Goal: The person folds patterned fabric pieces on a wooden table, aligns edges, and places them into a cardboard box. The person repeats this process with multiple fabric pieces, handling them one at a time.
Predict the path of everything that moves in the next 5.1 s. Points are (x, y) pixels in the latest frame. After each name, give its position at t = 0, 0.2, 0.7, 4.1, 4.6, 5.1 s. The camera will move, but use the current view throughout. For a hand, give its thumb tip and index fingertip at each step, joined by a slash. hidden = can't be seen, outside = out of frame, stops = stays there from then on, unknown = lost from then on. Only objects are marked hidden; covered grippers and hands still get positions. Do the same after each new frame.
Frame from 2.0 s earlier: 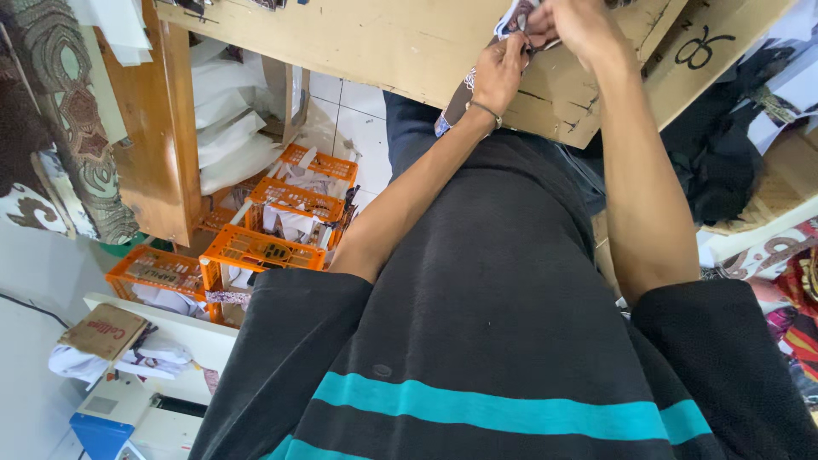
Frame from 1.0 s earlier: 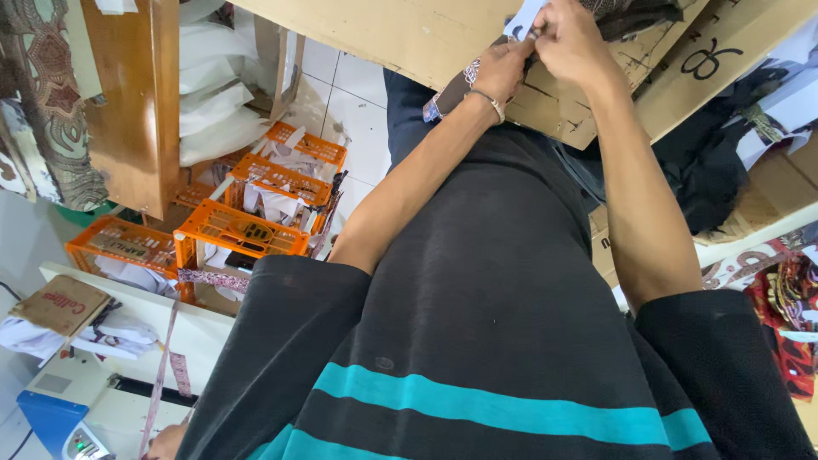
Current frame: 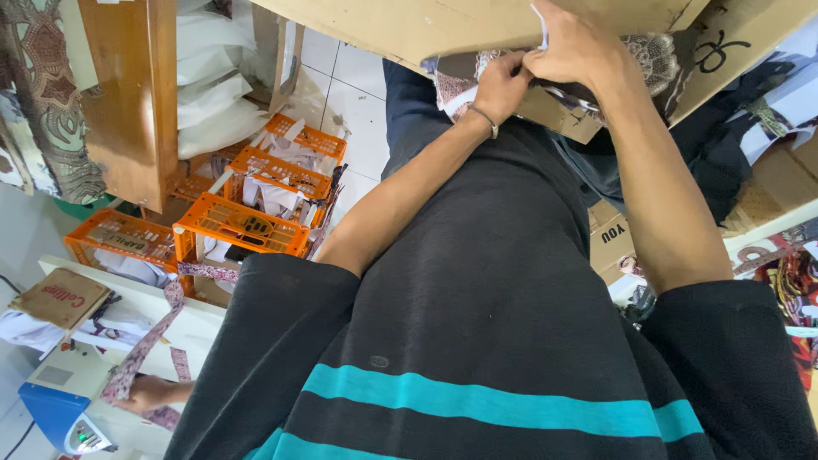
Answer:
brown and white batik fabric bundle with white label: (543, 70) (528, 53) (527, 38) (547, 36) (537, 33) (521, 40)
left hand: (531, 63)/(534, 62) (523, 47)/(529, 61) (518, 34)/(522, 50) (550, 10)/(548, 10) (538, 7)/(537, 14) (534, 11)/(531, 9)
right hand: (539, 54)/outside (533, 53)/(537, 29) (530, 41)/(543, 19) (560, 1)/(563, 15) unknown

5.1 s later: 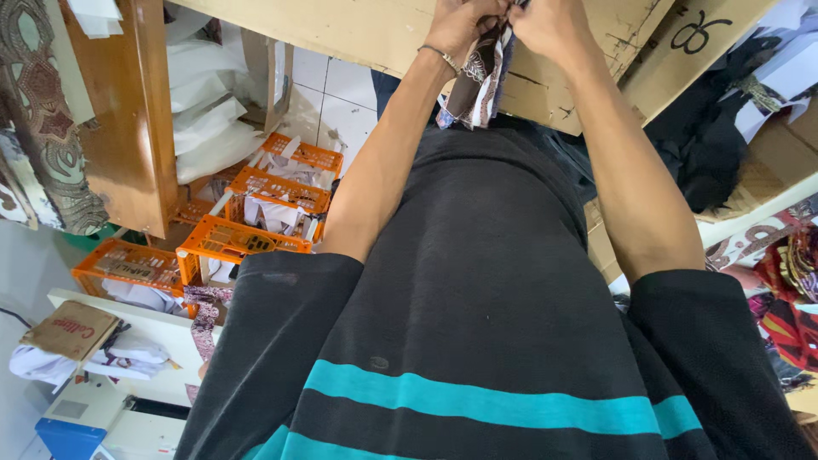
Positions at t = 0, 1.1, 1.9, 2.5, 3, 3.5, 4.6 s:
brown and white batik fabric bundle with white label: (492, 36) (484, 22) (492, 10) outside outside outside hidden
left hand: (500, 6)/(497, 5) (489, 10)/(491, 6) outside (521, 19)/(516, 12) (591, 53)/(582, 46) (559, 62)/(546, 56) (497, 72)/(483, 70)

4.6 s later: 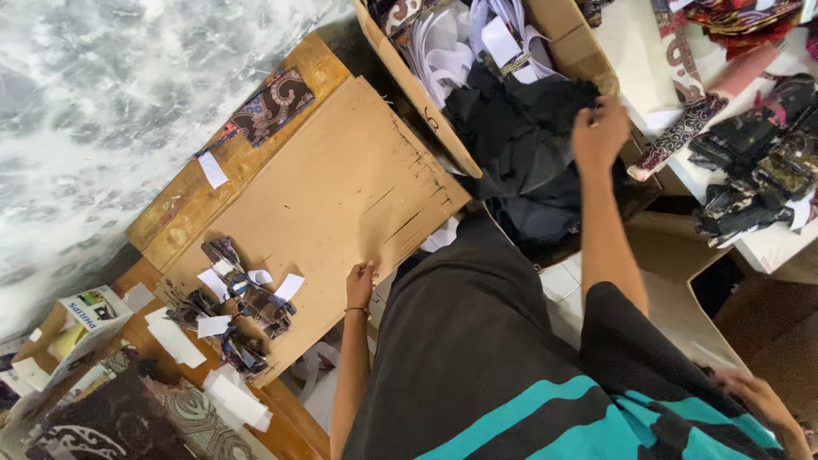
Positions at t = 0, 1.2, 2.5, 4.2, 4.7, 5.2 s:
brown, white and blue batik fabric stack: (677, 51) (601, 102) (269, 322) (348, 249) (343, 241) (358, 240)
left hand: (372, 262)/(373, 264) (373, 276)/(373, 273) (279, 330)/(282, 304) (338, 256)/(315, 256) (339, 256)/(324, 251) (340, 244)/(340, 246)
right hand: (584, 113)/(599, 102) (615, 68)/(613, 55) (290, 357)/(276, 330) (315, 244)/(316, 241) (315, 228)/(322, 223) (323, 254)/(323, 241)

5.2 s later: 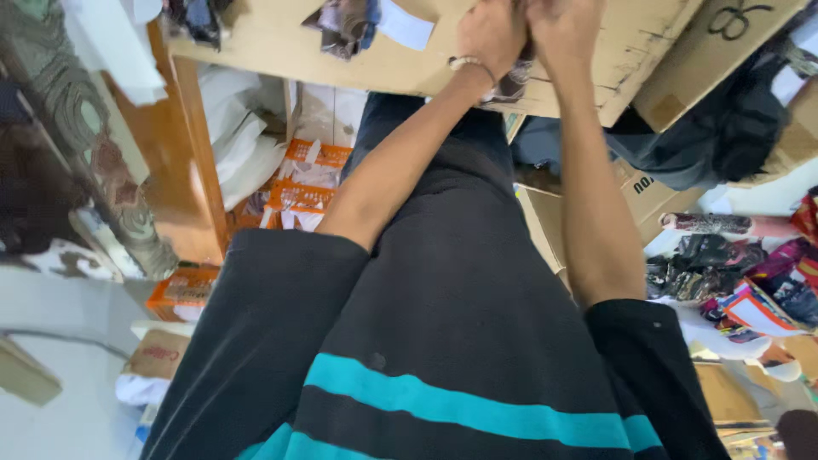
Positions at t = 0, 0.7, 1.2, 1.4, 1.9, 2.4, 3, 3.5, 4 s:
brown, white and blue batik fabric stack: (523, 32) outside outside outside outside outside outside outside outside
white paper tag with red tie: hidden outside outside (597, 19) outside stops
left hand: (517, 11)/(510, 11) outside outside outside outside outside outside outside outside
right hand: (530, 4)/outside (535, 10)/(519, 17) (568, 13)/(558, 2) (565, 21)/(566, 15) (507, 9)/(512, 7) (500, 3)/outside (531, 10)/outside (497, 36)/outside (492, 21)/outside

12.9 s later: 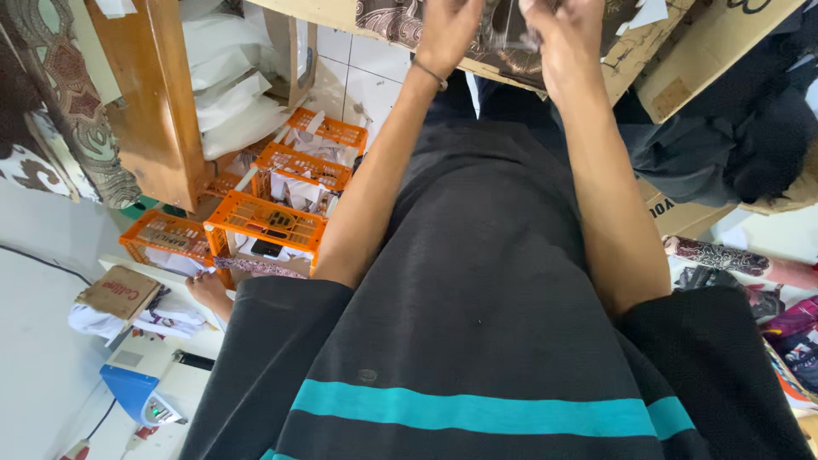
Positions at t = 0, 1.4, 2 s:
brown, white and blue batik fabric stack: (492, 26) (539, 30) (516, 22)
white paper strip: hidden (611, 19) (659, 14)
right hand: (526, 5)/outside (595, 52)/(593, 32) (657, 43)/(664, 40)

